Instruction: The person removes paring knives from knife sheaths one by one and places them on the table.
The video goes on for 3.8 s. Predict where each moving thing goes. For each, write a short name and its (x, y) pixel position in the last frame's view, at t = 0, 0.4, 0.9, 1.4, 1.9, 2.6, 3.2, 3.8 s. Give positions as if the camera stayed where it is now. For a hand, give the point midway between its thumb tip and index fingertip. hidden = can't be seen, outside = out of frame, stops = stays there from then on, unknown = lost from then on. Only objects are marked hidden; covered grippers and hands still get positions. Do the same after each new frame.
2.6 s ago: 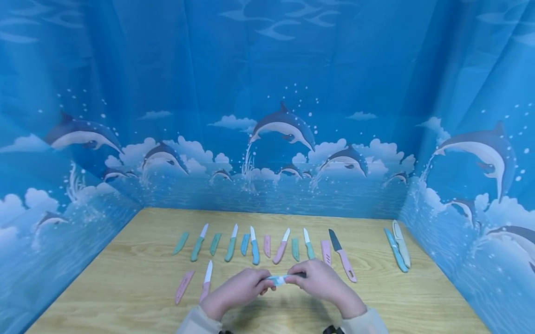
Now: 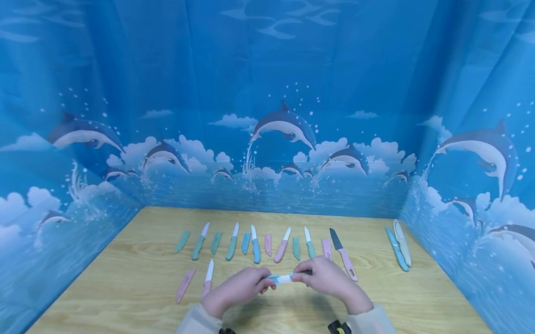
blue-handled paring knife: (291, 277) (292, 277) (295, 276) (302, 271) (296, 267) (253, 294) (241, 293) (242, 291)
blue knife sheath: (273, 278) (272, 278) (270, 278) (264, 273) (248, 264) (226, 288) stops
left hand: (274, 286) (273, 285) (272, 285) (264, 280) (248, 270) (224, 277) (224, 280) (221, 281)
right hand: (289, 279) (289, 279) (292, 277) (300, 271) (292, 269) (250, 290) (239, 291) (240, 292)

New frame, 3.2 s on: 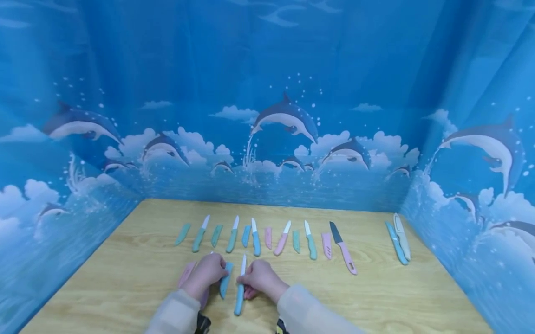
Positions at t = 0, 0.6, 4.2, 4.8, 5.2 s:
blue-handled paring knife: (241, 287) (242, 284) (249, 261) stops
blue-handled paring knife: (398, 250) (398, 250) (388, 235) (350, 234) (311, 247)
blue knife sheath: (391, 232) (391, 232) (378, 225) (335, 221) (291, 236)
left hand: (224, 273) (221, 275) (219, 274) (235, 248) (260, 245)
right hand: (239, 284) (240, 285) (387, 244) (349, 235) (309, 252)

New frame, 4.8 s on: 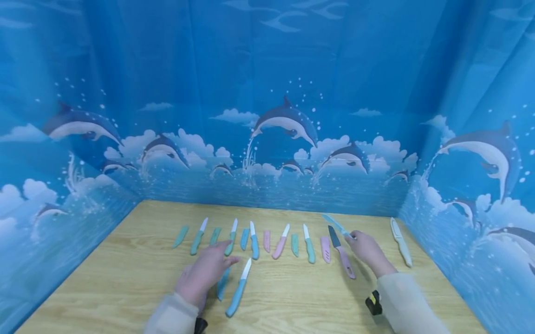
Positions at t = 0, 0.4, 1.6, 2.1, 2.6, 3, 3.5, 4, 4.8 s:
blue-handled paring knife: (349, 238) (310, 251) (291, 279) (287, 279) (286, 281) (288, 281) (291, 279) stops
blue knife sheath: (334, 225) (290, 239) (276, 279) (275, 278) (274, 280) (271, 280) stops
left hand: (233, 251) (260, 248) (278, 279) (274, 287) (272, 291) stops
right hand: (348, 239) (308, 255) (284, 283) (283, 283) (282, 286) (284, 284) (287, 284) stops

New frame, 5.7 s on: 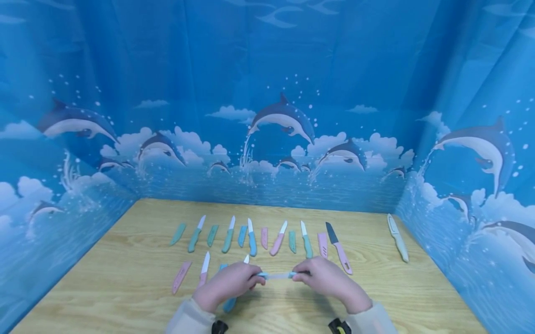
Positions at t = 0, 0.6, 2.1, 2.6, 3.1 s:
blue-handled paring knife: (293, 275) (300, 269) (281, 280) (276, 282) (271, 287)
blue knife sheath: (262, 275) (258, 271) (262, 272) (257, 290) (255, 294)
right hand: (290, 280) (297, 273) (289, 296) (282, 300) (281, 305)

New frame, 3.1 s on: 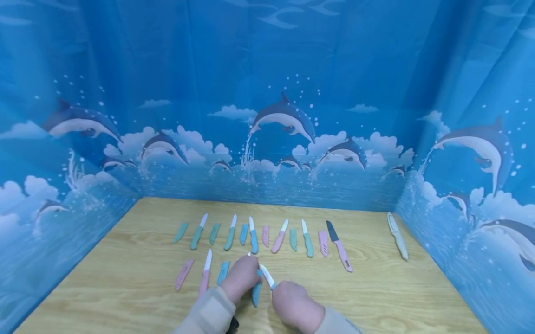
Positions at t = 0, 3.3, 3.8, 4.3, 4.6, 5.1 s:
white-handled paring knife: (400, 240) hidden hidden (398, 233) (389, 230) (356, 227)
white knife sheath: (393, 224) hidden hidden (386, 220) (374, 215) (335, 212)

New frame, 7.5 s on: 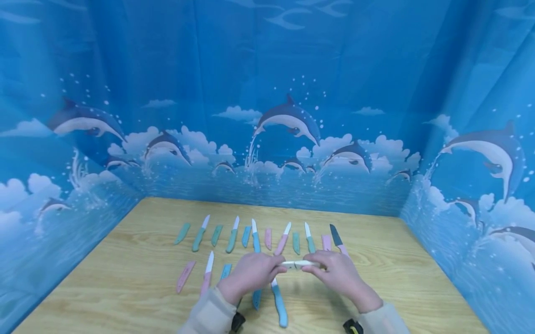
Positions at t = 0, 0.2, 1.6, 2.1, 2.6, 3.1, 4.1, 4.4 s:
white-handled paring knife: (303, 263) (304, 265) (307, 265) (309, 264) (310, 263) (311, 264) stops
right hand: (302, 266) (303, 266) (306, 265) (307, 265) (309, 265) (311, 265) (314, 265) (315, 264)

